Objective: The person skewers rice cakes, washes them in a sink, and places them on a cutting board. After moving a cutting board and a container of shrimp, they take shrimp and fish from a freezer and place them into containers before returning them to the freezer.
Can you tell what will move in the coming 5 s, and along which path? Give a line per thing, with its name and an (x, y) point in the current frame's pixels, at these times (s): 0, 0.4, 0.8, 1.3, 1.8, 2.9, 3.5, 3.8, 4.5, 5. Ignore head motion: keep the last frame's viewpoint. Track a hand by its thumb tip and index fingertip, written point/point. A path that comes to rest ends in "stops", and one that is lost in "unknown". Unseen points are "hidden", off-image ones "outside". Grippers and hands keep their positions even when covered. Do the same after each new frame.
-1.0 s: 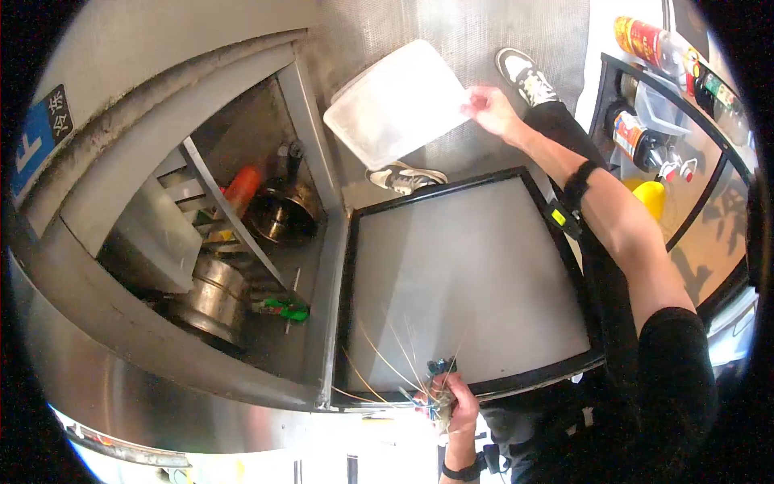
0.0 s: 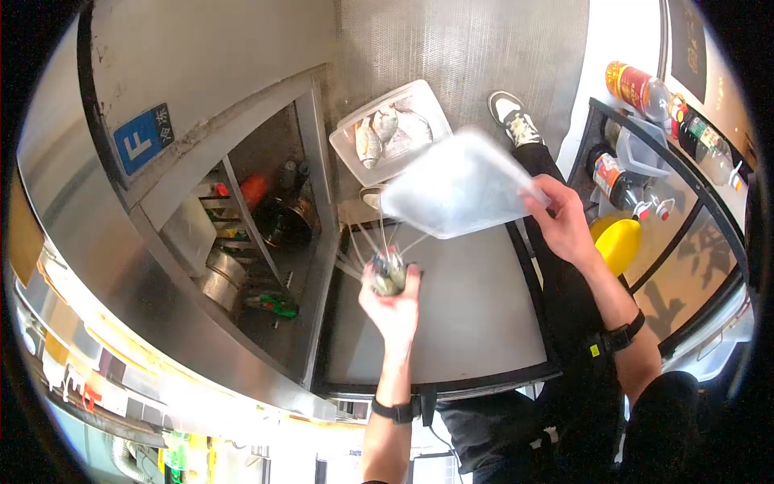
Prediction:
translucent plastic lid: (460, 185) (395, 308) (395, 306) (397, 293) (406, 301) (410, 182) (418, 166) (405, 137) (423, 113) (423, 113)
bunch of raw shrimp: (388, 271) (365, 353) (392, 383) (388, 403) (393, 410) (375, 246) (369, 224) (364, 212) (417, 242) (433, 278)
small silver fish: (368, 143) (368, 143) (358, 140) (365, 133) (382, 133) (542, 173) (545, 225) (548, 235) (480, 263) (460, 307)
left hand: (410, 269)/(391, 254) (379, 345)/(364, 342) (397, 373)/(376, 381) (375, 384)/(375, 390) (382, 394)/(369, 393) (401, 238)/(385, 239) (399, 227)/(375, 223) (383, 210)/(359, 208) (451, 268)/(436, 225) (461, 302)/(442, 259)
right hand: (528, 200)/(527, 195) (424, 304)/(410, 298) (373, 159)/(367, 153) (365, 162)/(363, 156) (382, 164)/(383, 159) (539, 179)/(535, 162) (541, 234)/(539, 215) (544, 248)/(541, 226) (487, 269)/(476, 245) (475, 304)/(467, 291)

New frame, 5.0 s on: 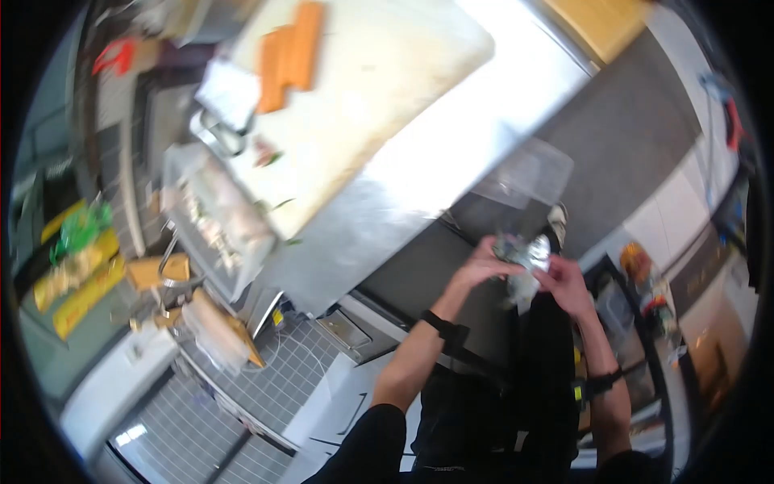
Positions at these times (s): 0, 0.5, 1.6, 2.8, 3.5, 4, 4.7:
translucent plastic lid: (536, 171) (536, 171) (527, 164) (491, 171) (494, 171) (504, 157) (425, 121)
clear plastic fish container: (508, 184) (508, 184) (508, 184) (508, 184) (510, 163) (529, 147) (463, 114)
bunch of raw shrimp: (509, 249) (341, 349) hidden hidden hidden hidden hidden
small silver fish: (530, 267) (368, 380) hidden hidden hidden hidden hidden
left hand: (522, 271)/(518, 244) (340, 379)/(348, 334) (339, 318)/(346, 314) (361, 309)/(353, 308) (372, 300)/(360, 302) (370, 303)/(359, 303) (358, 311)/(350, 309)
right hand: (535, 273)/(532, 264) (471, 336)/(461, 318) (565, 179)/(574, 178) (526, 181)/(530, 171) (533, 181)/(529, 173) (550, 168)/(547, 154) (512, 156)/(511, 144)

